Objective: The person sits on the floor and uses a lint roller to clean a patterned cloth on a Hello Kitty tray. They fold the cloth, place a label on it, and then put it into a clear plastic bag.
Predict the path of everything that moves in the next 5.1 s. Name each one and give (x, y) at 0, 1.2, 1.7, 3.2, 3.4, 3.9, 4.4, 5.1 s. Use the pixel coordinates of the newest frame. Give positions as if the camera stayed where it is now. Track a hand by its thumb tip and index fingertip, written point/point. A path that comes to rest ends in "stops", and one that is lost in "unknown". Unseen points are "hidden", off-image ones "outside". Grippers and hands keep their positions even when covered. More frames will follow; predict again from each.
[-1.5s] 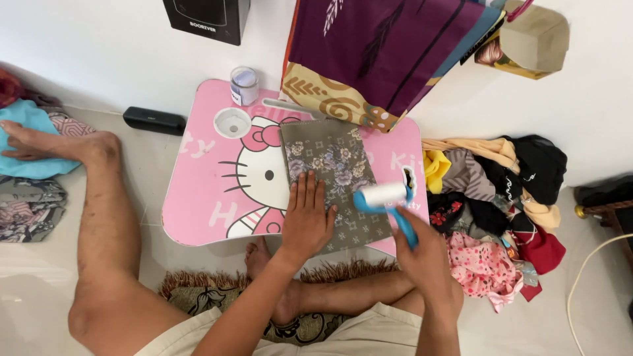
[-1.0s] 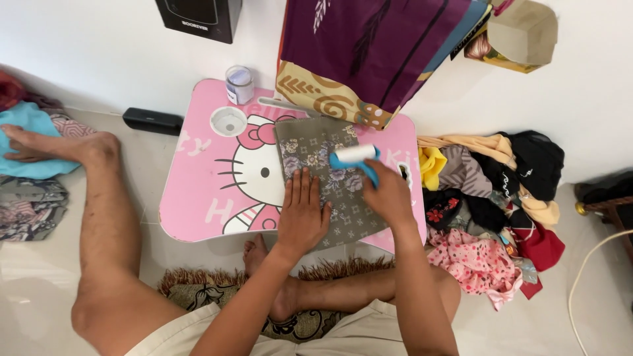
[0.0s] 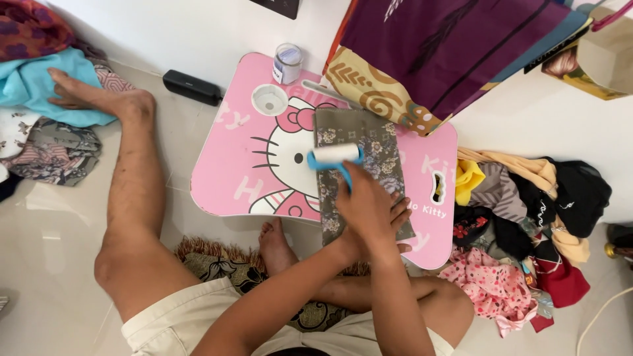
blue lint roller: (337, 164) (378, 167) (422, 236) (401, 233) (395, 185) (391, 184) (352, 159) (410, 218)
olive floral patterned cloth: (360, 176) (360, 176) (353, 178) (372, 201) stops
left hand: (337, 198)/(352, 171) (353, 258)/(330, 234) (305, 214)/(301, 205) (338, 249)/(354, 239) (340, 245)/(356, 238) (341, 242)/(349, 239) (343, 244)/(348, 244) (336, 251)/(345, 247)
right hand: (343, 179)/(340, 162) (391, 190)/(392, 163) (433, 261)/(440, 240) (406, 256)/(405, 235) (397, 204)/(399, 186) (396, 208)/(396, 189) (355, 177)/(357, 162) (414, 237)/(416, 219)

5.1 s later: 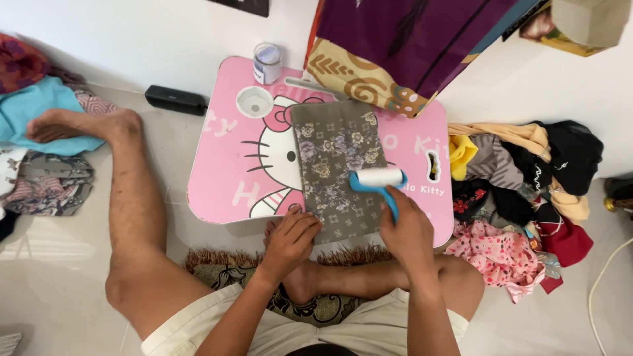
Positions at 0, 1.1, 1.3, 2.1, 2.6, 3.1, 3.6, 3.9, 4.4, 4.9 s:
blue lint roller: (380, 187) (357, 208) (325, 162) (373, 231) (363, 124) (432, 218) (576, 24) (590, 41) stops
olive floral patterned cloth: (342, 170) (342, 170) (342, 170) (342, 170) (342, 170) (342, 170) (327, 176) (329, 173) (381, 184) (343, 181)
left hand: (313, 229)/(322, 224) (307, 232)/(318, 229) (307, 234)/(319, 229) (305, 234)/(317, 230) (300, 236)/(315, 228) (337, 259)/(341, 235) (365, 229)/(368, 202) (353, 226)/(373, 204) (373, 235)/(397, 207) (281, 152)/(295, 140)
right hand: (386, 205)/(387, 188) (364, 234)/(364, 206) (332, 179)/(330, 160) (378, 258)/(382, 231) (366, 141)/(367, 125) (441, 248)/(440, 222) (551, 55)/(572, 34) (596, 78)/outside (393, 212)/(404, 161) (421, 194)/(428, 178)

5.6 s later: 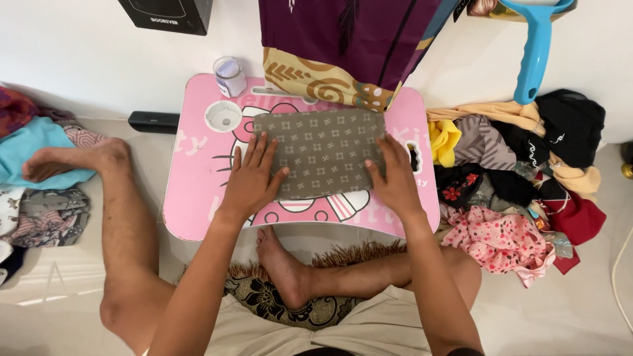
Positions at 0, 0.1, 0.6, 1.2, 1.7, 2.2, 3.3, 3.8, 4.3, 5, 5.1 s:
blue lint roller: (537, 25) (537, 25) (537, 25) (537, 25) (537, 25) (541, 24) (221, 177) (276, 228) (261, 184) (289, 234) (266, 235)
olive floral patterned cloth: (321, 154) (320, 154) (320, 175) (299, 193) (307, 192) hidden (280, 193) (274, 201) (281, 197) (245, 186) (243, 185)
left hand: (289, 170)/(276, 142) (289, 173)/(274, 146) (275, 177)/(261, 155) (315, 250)/(302, 257) (315, 241)/(308, 261) unknown
right hand: (366, 162)/(377, 139) (363, 166)/(369, 146) (313, 221)/(320, 196) (338, 200)/(338, 179) (494, 147)/(517, 126) (526, 65)/(560, 27) (243, 188)/(239, 171) (296, 242)/(296, 218) (284, 198)/(281, 177) (316, 245)/(307, 228) (293, 241)/(281, 227)

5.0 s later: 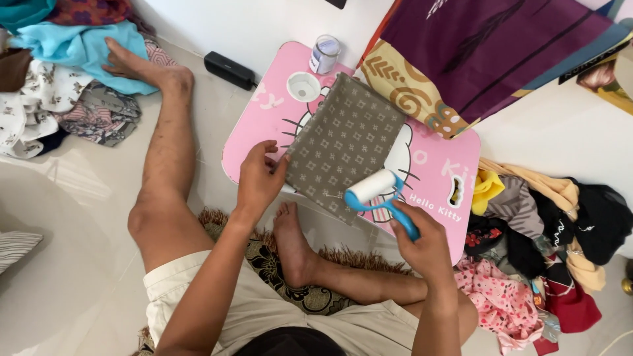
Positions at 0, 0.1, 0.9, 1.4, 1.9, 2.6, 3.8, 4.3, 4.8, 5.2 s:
blue lint roller: (381, 199) (362, 192) (403, 211) (390, 215) (384, 113) (358, 136) (327, 108) (335, 204) (323, 114) (370, 160)
olive floral patterned cloth: (345, 144) (345, 143) (347, 151) (346, 160) (348, 166) (354, 169) (353, 170) (354, 163) (354, 168) (355, 169)
left hand: (286, 160)/(277, 146) (284, 162)/(275, 148) (290, 185)/(284, 167) (358, 218)/(361, 220) (358, 220)/(355, 214) (314, 211)/(320, 222) (307, 205)/(316, 207) (308, 211)/(314, 204) (310, 210)/(311, 209) (324, 215)/(303, 208)
right hand: (393, 219)/(394, 201) (376, 208)/(372, 191) (416, 233)/(415, 215) (395, 237)/(401, 218) (388, 130)/(393, 117) (361, 154)/(364, 138) (331, 126)/(332, 113) (340, 226)/(343, 205) (325, 133)/(327, 118) (374, 179)/(378, 164)

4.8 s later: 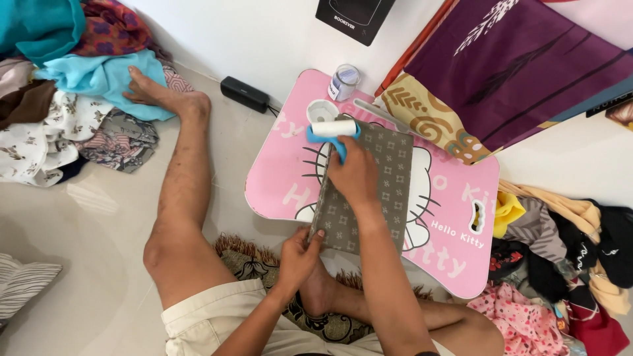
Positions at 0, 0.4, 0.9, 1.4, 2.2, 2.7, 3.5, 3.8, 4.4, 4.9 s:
blue lint roller: (334, 136) (382, 182) (378, 141) (366, 172) (348, 120) (378, 170) (403, 239) (408, 170) (413, 257) outside
left hand: (322, 232)/(323, 229) (338, 237)/(316, 230) (373, 226)/(349, 190) (369, 227)/(348, 190) (371, 227)/(348, 190) (370, 228)/(346, 191) (371, 230)/(347, 188) (376, 236)/(347, 191) (371, 233)/(345, 186) (356, 230)/(330, 184)
right hand: (337, 155)/(338, 140) (387, 201)/(390, 186) (383, 159)/(384, 144) (370, 189)/(374, 172) (353, 136)/(356, 123) (377, 189)/(382, 173) (408, 260)/(415, 241) (408, 186)/(413, 175) (418, 285)/(426, 264) outside

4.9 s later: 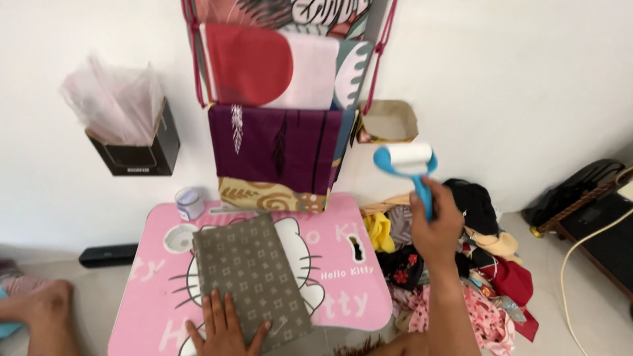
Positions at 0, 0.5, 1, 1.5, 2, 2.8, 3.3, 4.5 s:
blue lint roller: (410, 169) (394, 133) (398, 144) stops
olive floral patterned cloth: (251, 283) (251, 283) (251, 283) (252, 280) (258, 282) (262, 293) (260, 262) (257, 250)
left hand: (269, 322)/(224, 294) (269, 314)/(227, 288) (228, 349)/(236, 324) (221, 342)/(240, 318) (216, 341)/(236, 308) (223, 332)/(233, 306) (229, 282)/(222, 287) (224, 260)/(218, 265)
right hand: (413, 198)/(421, 183) (397, 150)/(406, 136) (304, 334)/(288, 295) (307, 322)/(292, 300) (317, 322)/(286, 300) (318, 307)/(292, 297) (292, 260)/(299, 262) (286, 244)/(293, 247)

